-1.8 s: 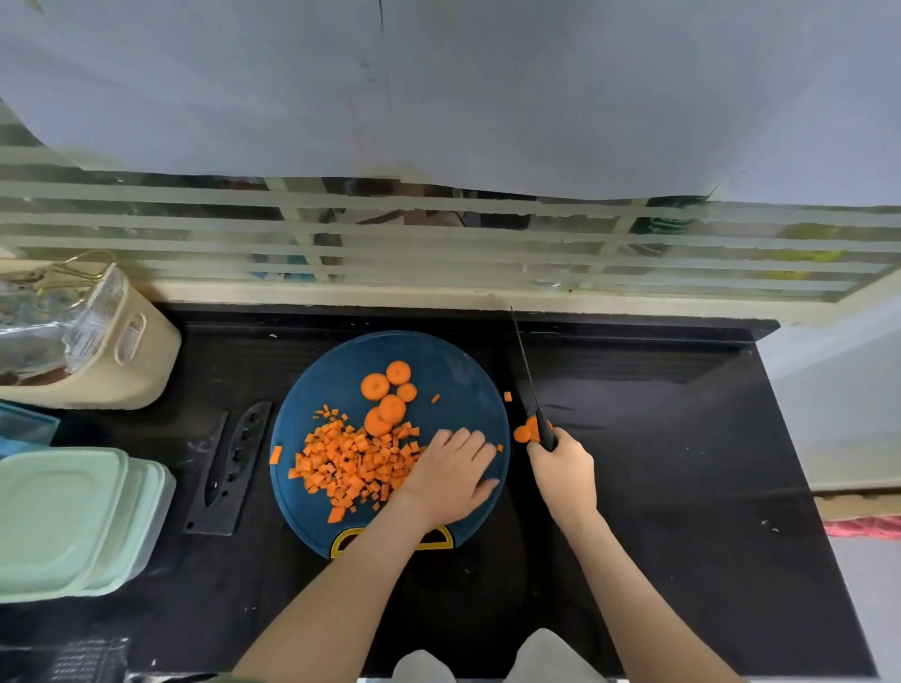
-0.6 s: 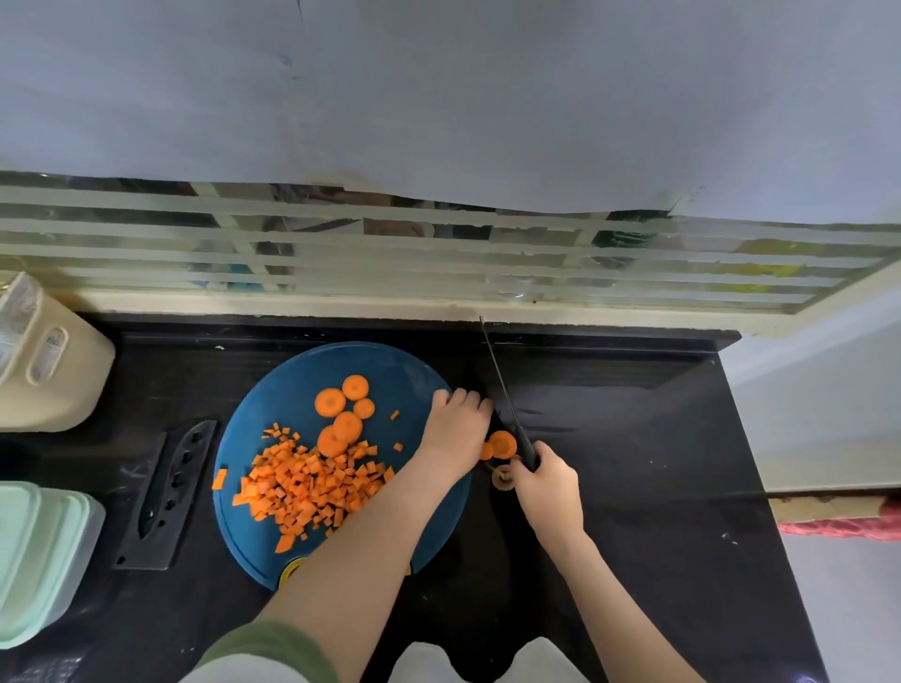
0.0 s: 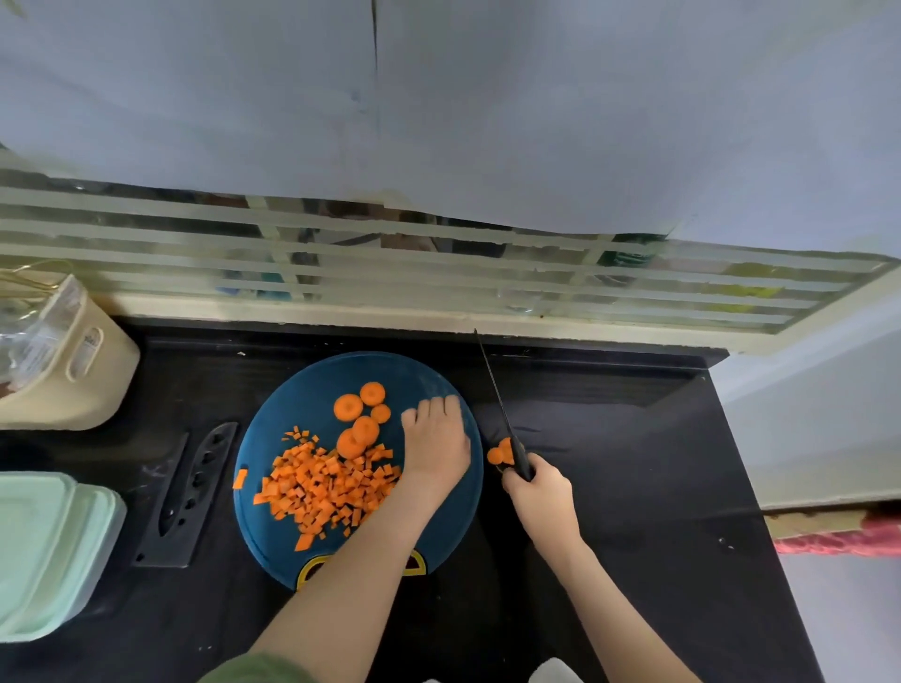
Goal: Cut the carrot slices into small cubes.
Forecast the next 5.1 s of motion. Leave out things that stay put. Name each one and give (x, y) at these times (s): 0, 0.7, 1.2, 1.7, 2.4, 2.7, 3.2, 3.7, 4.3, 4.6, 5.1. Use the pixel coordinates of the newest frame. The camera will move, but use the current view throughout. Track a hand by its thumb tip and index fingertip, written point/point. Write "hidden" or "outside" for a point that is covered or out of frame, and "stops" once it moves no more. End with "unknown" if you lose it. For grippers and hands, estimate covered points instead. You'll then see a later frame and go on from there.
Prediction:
black kitchen knife: (505, 415) (428, 476) (447, 456) (414, 470) (474, 443) (471, 444) (459, 429) (462, 436) (453, 435) stops
stack of two carrot slices: (358, 437) (358, 437) (360, 433) (330, 418) (440, 444) (445, 444) (438, 440) stops
left hand: (458, 427)/(453, 402) (345, 443)/(329, 416) (369, 431)/(343, 420) (337, 402)/(328, 407) (427, 427)/(420, 424) (428, 431)/(427, 428) (429, 424)/(420, 429) (430, 440)/(428, 428) (430, 436)/(427, 434) (426, 431)/(424, 433) (420, 430)/(426, 437)
right hand: (510, 473)/(508, 476) (444, 533)/(441, 539) (458, 512)/(453, 509) (426, 534)/(428, 532) (473, 502)/(472, 501) (470, 504)/(471, 500) (447, 485)/(448, 490) (452, 491)/(454, 502) (451, 498)/(445, 506) (447, 486)/(446, 493) (443, 490)/(442, 498)

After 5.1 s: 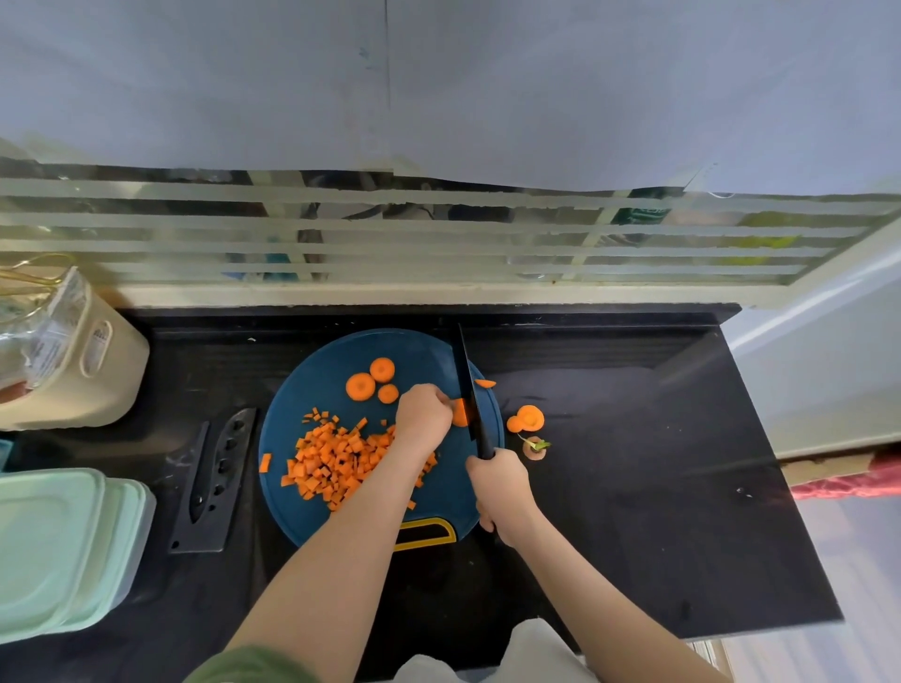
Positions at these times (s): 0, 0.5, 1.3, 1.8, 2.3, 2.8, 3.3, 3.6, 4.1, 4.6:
black kitchen knife: (473, 401) (467, 405) (466, 404) (465, 398) (464, 399) (476, 397) (485, 406) (495, 399) (516, 403) (514, 385)
left hand: (443, 402)/(448, 409) (444, 400)/(447, 404) (442, 413)/(448, 422) (438, 408)/(442, 409) (442, 421)/(442, 424) (431, 421)/(433, 427) (439, 361)/(483, 381) (456, 378)/(470, 392) (459, 399)/(441, 383) (498, 393)/(472, 364)
right hand: (471, 459)/(470, 466) (466, 466)/(465, 470) (466, 463)/(463, 471) (467, 459)/(464, 465) (470, 461)/(470, 467) (475, 454)/(475, 464) (476, 470)/(501, 497) (483, 461)/(506, 488) (507, 462)/(523, 480) (524, 439)/(529, 447)

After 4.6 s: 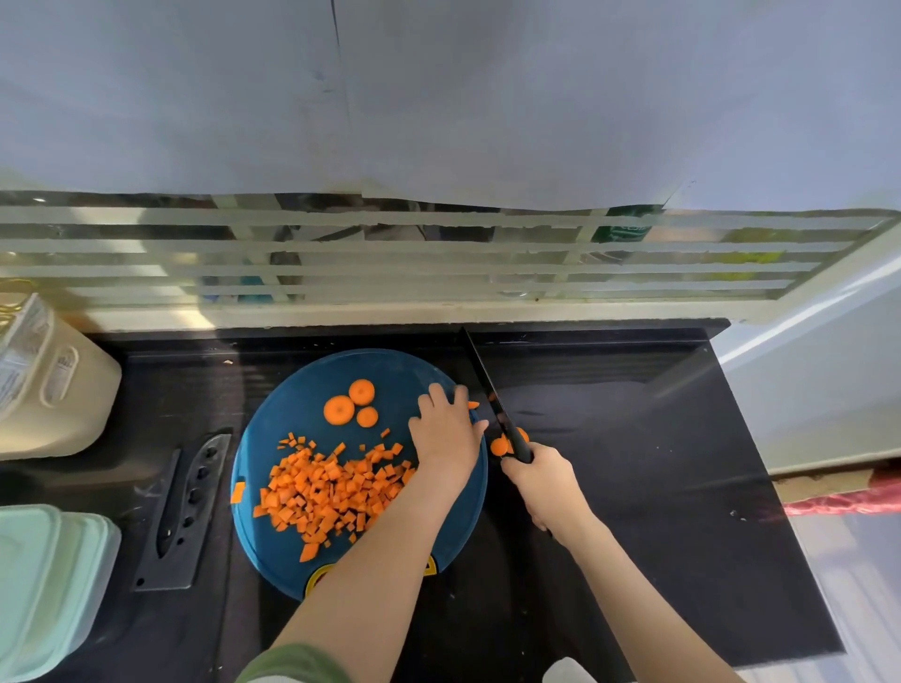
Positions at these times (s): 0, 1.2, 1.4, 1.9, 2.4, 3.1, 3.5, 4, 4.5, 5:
black kitchen knife: (497, 406) (487, 414) (485, 413) (484, 416) (487, 411) (491, 420) (482, 422) stops
stack of two carrot slices: hidden (449, 435) (447, 434) (452, 433) (440, 412) (436, 409) (437, 410) (441, 428) stops
left hand: (482, 412)/(455, 383) (423, 409)/(415, 391) (439, 443)/(426, 411) (426, 411)/(431, 384) (455, 460)/(455, 431) (453, 465)/(462, 446) (461, 469)/(446, 447) (438, 471)/(424, 450) (430, 460)/(430, 452) (439, 422)/(423, 430)
right hand: (508, 461)/(512, 470) (490, 469)/(492, 478) (487, 469)/(488, 478) (483, 470)/(484, 477) (487, 467)/(490, 475) (492, 473)/(492, 478) (487, 475)/(487, 477) (482, 473)/(481, 471) stops

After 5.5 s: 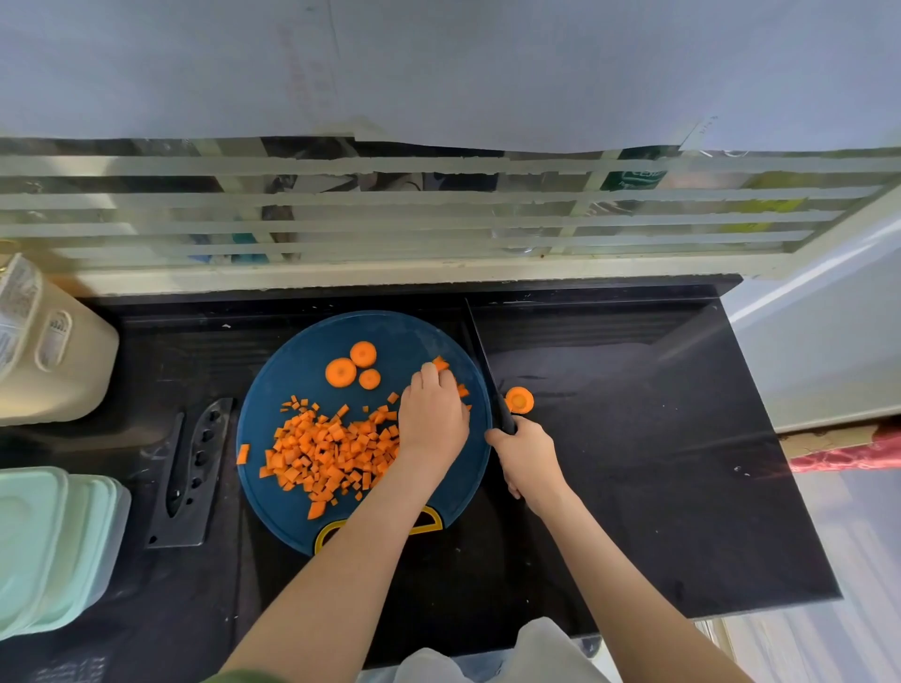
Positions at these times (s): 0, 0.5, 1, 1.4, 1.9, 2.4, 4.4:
black kitchen knife: (490, 377) (495, 376) (489, 383) (497, 376) (495, 376) (479, 387) (449, 380)
left hand: (459, 394)/(445, 375) (473, 403)/(454, 381) (465, 402)/(446, 383) (455, 380)/(465, 358) (444, 381)/(435, 372) (445, 384)/(428, 383) (422, 374)/(423, 376)
right hand: (490, 429)/(491, 431) (495, 430)/(494, 436) (490, 435)/(492, 432) (497, 431)/(496, 435) (492, 431)/(492, 433) (483, 438)/(480, 442) (470, 438)/(471, 444)

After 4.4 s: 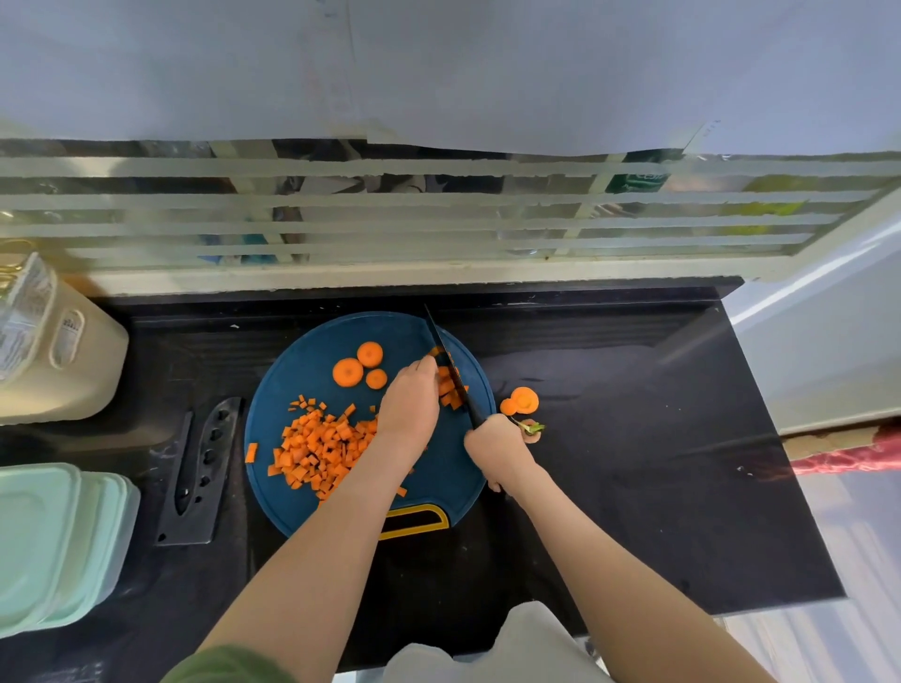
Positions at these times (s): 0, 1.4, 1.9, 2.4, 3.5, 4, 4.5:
left hand: (429, 372)/(430, 373) (427, 364)/(422, 370) (441, 329)/(430, 355) (435, 332)/(433, 362) (402, 363)/(407, 371) (427, 338)/(425, 363) (424, 329)/(428, 360)

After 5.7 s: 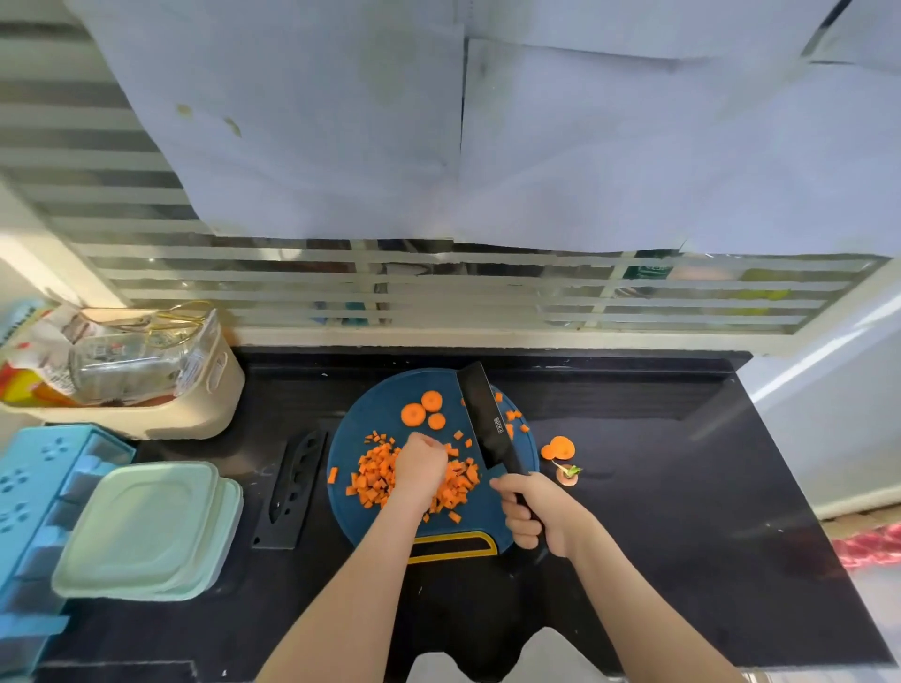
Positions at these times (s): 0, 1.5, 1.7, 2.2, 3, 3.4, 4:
black kitchen knife: (490, 428) (454, 497) (462, 503) (528, 418) (533, 430) (504, 468) (503, 470)
stack of two carrot slices: (507, 418) (507, 418) (507, 418) (507, 418) (478, 440) (472, 444) (470, 447)
left hand: (432, 439)/(436, 442) (447, 456)/(448, 460) (418, 444)/(429, 444) (428, 423)/(444, 404) (448, 448)/(452, 431) (438, 456)/(442, 437) (437, 456)/(447, 438)
right hand: (493, 486)/(516, 502) (501, 509)/(504, 498) (510, 518)/(516, 507) (542, 454)/(555, 466) (553, 480)/(549, 489) (524, 508)/(523, 516) (525, 512)/(522, 516)

